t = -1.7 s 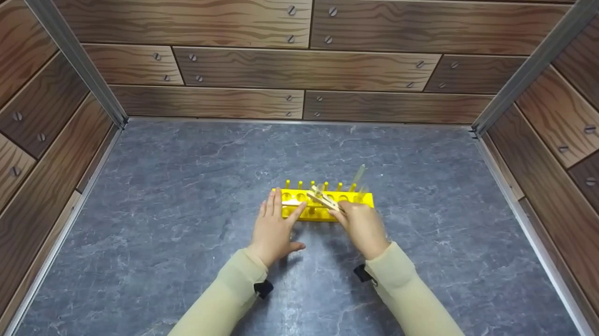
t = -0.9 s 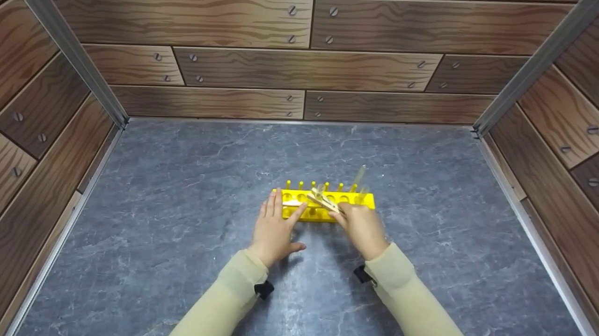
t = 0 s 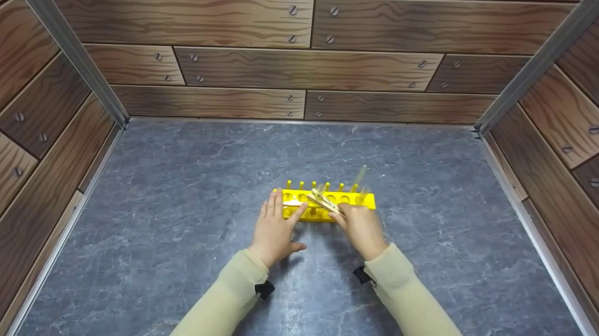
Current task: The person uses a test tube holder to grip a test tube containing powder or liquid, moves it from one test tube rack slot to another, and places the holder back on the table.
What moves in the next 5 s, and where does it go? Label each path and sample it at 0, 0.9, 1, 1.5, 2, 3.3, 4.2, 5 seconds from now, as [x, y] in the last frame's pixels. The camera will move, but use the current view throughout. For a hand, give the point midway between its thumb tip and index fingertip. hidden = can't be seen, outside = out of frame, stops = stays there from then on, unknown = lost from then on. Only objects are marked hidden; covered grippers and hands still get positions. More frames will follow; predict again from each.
right hand: [341, 219] [340, 211] [340, 211] stops

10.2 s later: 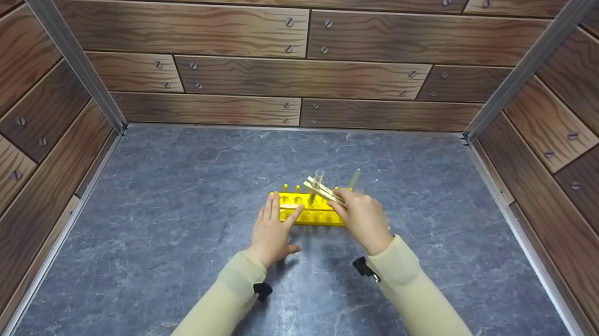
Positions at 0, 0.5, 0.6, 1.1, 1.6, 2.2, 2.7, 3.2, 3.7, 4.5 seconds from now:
wooden test tube holder: [323, 190] [321, 189] [321, 189] [320, 189] [317, 188] [314, 188] [312, 190] stops
glass test tube: [315, 187] [314, 186] [314, 185] [312, 185] [309, 184] [306, 184] [302, 187] [304, 189] stops
right hand: [337, 203] [336, 202] [336, 202] [334, 201] [332, 200] [328, 199] [325, 202] [326, 204] stops

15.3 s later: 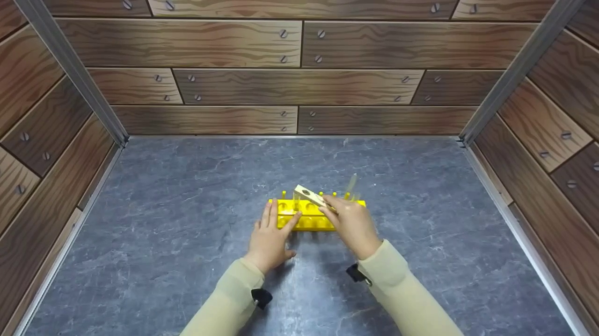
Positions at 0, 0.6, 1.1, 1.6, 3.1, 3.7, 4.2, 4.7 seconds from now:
wooden test tube holder: [314, 197] [320, 197] [329, 198] [337, 199] [356, 199] [361, 199] [366, 198] [370, 197]
right hand: [328, 207] [335, 207] [343, 209] [351, 209] [370, 210] [375, 210] [379, 211] [382, 211]

